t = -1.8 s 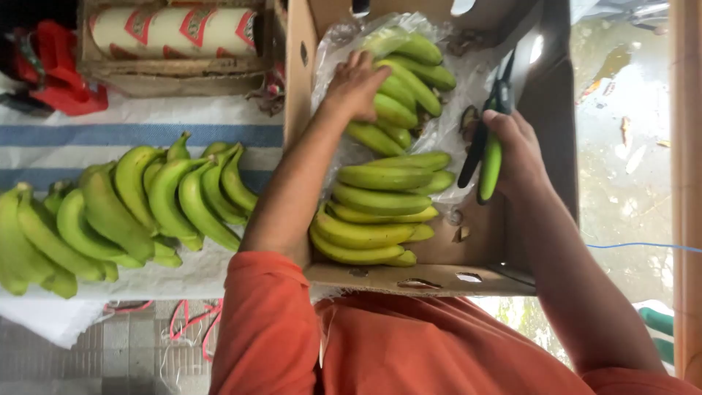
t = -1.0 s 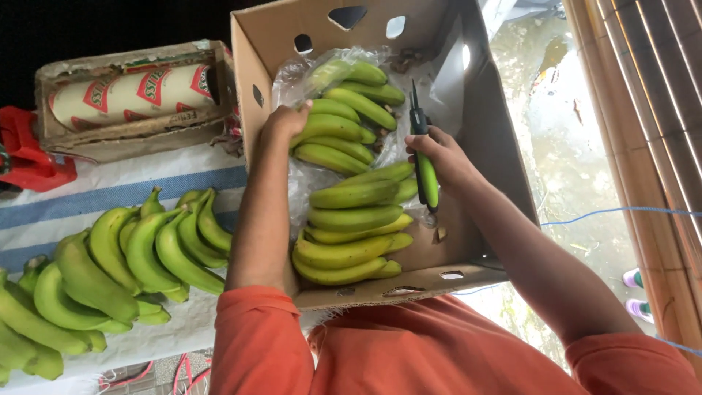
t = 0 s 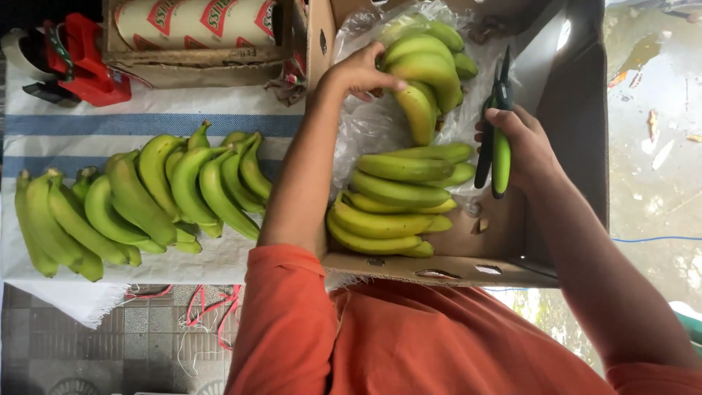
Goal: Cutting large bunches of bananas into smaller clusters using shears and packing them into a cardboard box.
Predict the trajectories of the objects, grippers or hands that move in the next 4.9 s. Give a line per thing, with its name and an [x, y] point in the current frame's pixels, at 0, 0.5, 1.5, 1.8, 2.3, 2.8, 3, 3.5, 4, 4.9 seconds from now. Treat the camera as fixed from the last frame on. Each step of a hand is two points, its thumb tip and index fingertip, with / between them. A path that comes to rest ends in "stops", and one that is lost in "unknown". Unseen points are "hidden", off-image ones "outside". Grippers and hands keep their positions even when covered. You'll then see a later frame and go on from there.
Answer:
black and green pruning shears: [496, 123] [504, 125] [519, 123] [520, 120] [539, 117] [539, 116] [535, 115] [535, 117] [547, 113] [562, 110]
green banana bunch with sticker: [441, 44] [441, 44] [448, 40] outside [466, 78] [476, 84] [468, 85] [482, 82] [531, 78] [475, 83]
yellow-green banana cluster: [421, 83] [397, 103] stops
left hand: [405, 86]/[386, 48] [362, 62]/[365, 69] [440, 63]/[471, 39] [432, 51]/outside [453, 128]/[474, 134] [432, 78]/[484, 50] [418, 100]/[452, 36] [447, 104]/[456, 24] [502, 73]/[528, 47] [458, 29]/[448, 4]
right hand: [493, 112]/[490, 115] [500, 115]/[494, 115] [516, 114]/[508, 110] [515, 112]/[508, 111] [538, 102]/[532, 101] [540, 105]/[530, 110] [535, 106]/[524, 108] [536, 108]/[525, 109] [548, 103]/[537, 104] [583, 98]/[547, 94]

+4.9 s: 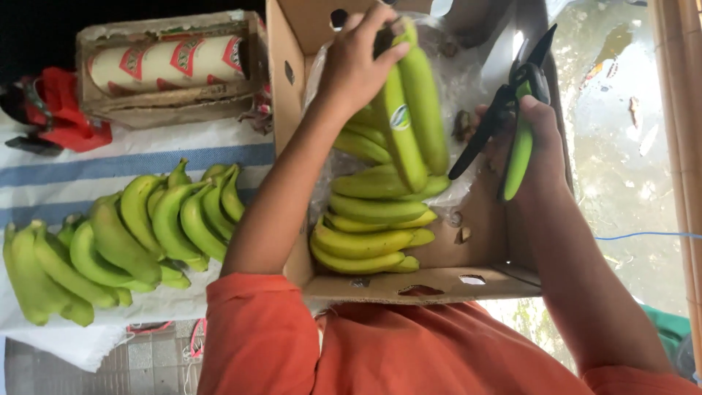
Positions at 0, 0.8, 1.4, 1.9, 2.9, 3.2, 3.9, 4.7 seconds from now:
black and green pruning shears: [512, 114] [475, 129] [472, 129] [448, 147] [439, 172] [439, 174] [443, 174] [457, 174]
green banana bunch with sticker: [406, 103] [381, 128] [381, 123] [379, 106] [386, 113] [389, 113] [391, 112] [398, 113]
left hand: [405, 47]/[393, 25] [370, 100]/[343, 76] [375, 112]/[335, 80] [378, 100]/[350, 57] [396, 127]/[385, 91] [403, 127]/[393, 97] [403, 128]/[397, 99] [409, 130]/[399, 94]
right hand: [528, 101]/[497, 100] [475, 126]/[466, 121] [470, 127]/[462, 121] [451, 175]/[426, 149] [445, 178]/[416, 171] [443, 180]/[415, 171] [447, 178]/[419, 172] [445, 167]/[431, 172]

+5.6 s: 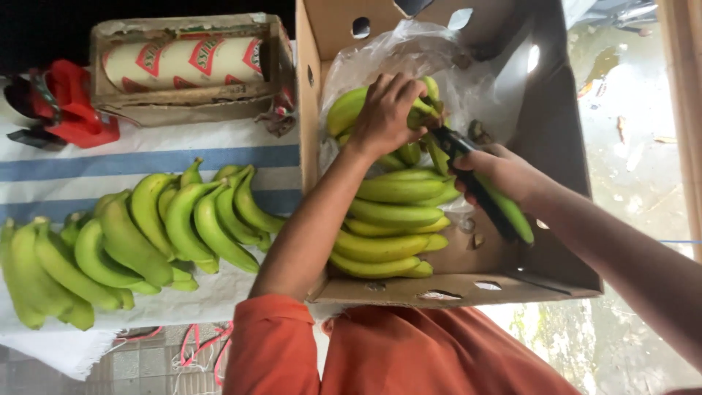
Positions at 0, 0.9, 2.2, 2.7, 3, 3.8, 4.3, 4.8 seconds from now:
black and green pruning shears: [469, 165] [476, 186] [474, 164] [488, 148] [494, 132] [456, 174] [465, 162] [522, 129]
green banana bunch with sticker: [422, 116] [419, 124] [420, 131] [401, 116] [411, 114] [415, 139] [420, 135] [401, 108]
left hand: [428, 128]/[421, 96] [432, 141]/[419, 106] [421, 146]/[430, 110] [410, 127]/[411, 96] [385, 82]/[356, 35] [430, 101]/[411, 108] [474, 130]/[425, 104] [366, 71]/[413, 63]
right hand: [460, 162]/[454, 176] [466, 182]/[456, 191] [458, 148]/[453, 167] [475, 143]/[468, 147] [494, 128]/[467, 124] [457, 162]/[436, 155] [464, 159]/[443, 130] [580, 123]/[492, 111]

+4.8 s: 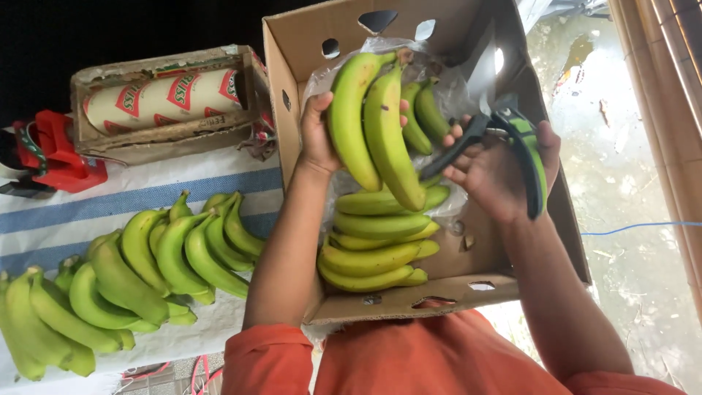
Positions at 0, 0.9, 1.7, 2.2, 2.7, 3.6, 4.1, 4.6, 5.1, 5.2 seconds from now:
black and green pruning shears: [496, 134] [447, 156] [449, 160] [465, 141] [474, 139] [512, 126] [514, 115] [505, 116] [494, 123] [492, 123]
green banana bunch with sticker: [375, 125] [384, 142] [381, 149] [389, 126] [403, 120] [374, 102] stops
left hand: [336, 94]/[382, 82] [349, 102]/[373, 96] [359, 110]/[381, 108] [391, 128]/[403, 87] [430, 161]/[449, 105] [419, 149]/[426, 87] [421, 151]/[433, 90] [417, 147]/[409, 107] stops
right hand: [549, 124]/[465, 118] [432, 183]/[424, 154] [437, 176]/[429, 165] [453, 151]/[442, 131] [456, 155]/[444, 129] [501, 174]/[520, 95] [501, 162]/[521, 86] [492, 164]/[502, 82] [489, 160]/[499, 87] [491, 161]/[505, 100]

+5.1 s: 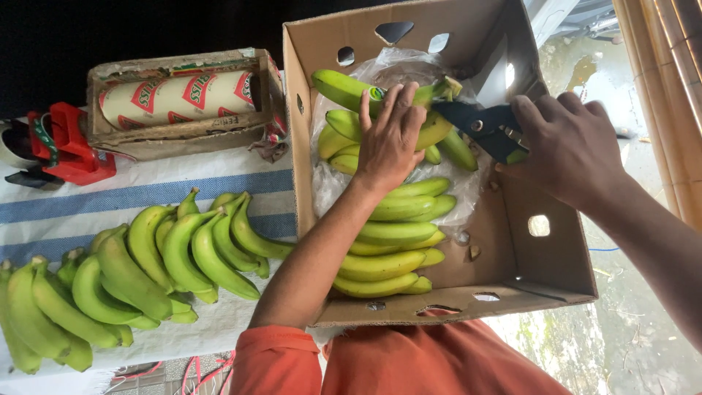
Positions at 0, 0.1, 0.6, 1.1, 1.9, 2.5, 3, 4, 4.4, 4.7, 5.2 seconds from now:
black and green pruning shears: [505, 132] [502, 132] [490, 133] [536, 111] [468, 181] [434, 185] [416, 203] [419, 211] stops
green banana bunch with sticker: [388, 110] [388, 110] [387, 111] [401, 96] [348, 101] [278, 189] [222, 243] [129, 298] [30, 303] [37, 300] [66, 288]
left hand: [426, 152]/[421, 117] [426, 152]/[420, 115] [425, 150]/[417, 116] [421, 129]/[393, 93] [290, 71]/[333, 53] [218, 154]/[286, 136] [161, 207]/[228, 190] [129, 314]/[111, 282] [70, 290]/outside [81, 283]/outside [98, 270]/[17, 282]
right hand: [498, 167]/[511, 97] [500, 169]/[516, 109] [483, 179]/[504, 138] [597, 86]/[486, 109] [473, 164]/[444, 183] [412, 209]/[405, 205] [357, 223]/[359, 203] [183, 365]/[195, 311] [220, 355]/[216, 331] [225, 347]/[222, 326] [225, 346]/[222, 323]

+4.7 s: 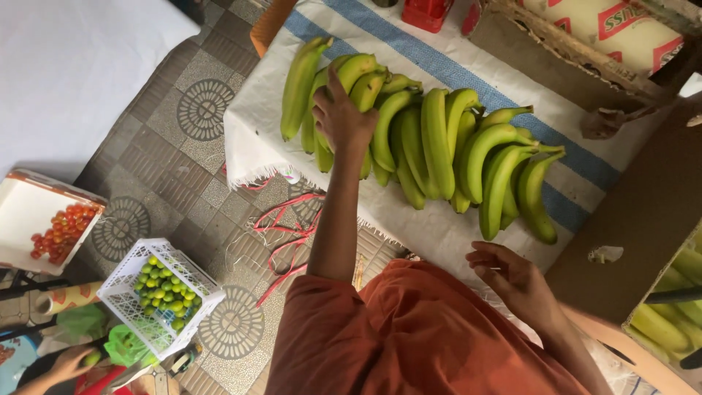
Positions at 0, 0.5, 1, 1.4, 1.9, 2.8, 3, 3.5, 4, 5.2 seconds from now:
black and green pruning shears: [682, 307] [682, 307] [682, 307] [686, 282] [671, 269] outside outside outside outside outside
green banana bunch with sticker: [351, 99] [362, 105] [363, 120] stops
left hand: [374, 111]/[326, 67] [383, 109]/[339, 71] [456, 92]/[457, 83] [660, 186]/[634, 197] [669, 297]/[667, 270] outside outside outside outside outside
right hand: [477, 269]/[472, 246] [479, 268]/[475, 245] [564, 309]/[552, 282] outside [668, 300]/outside outside outside outside outside outside

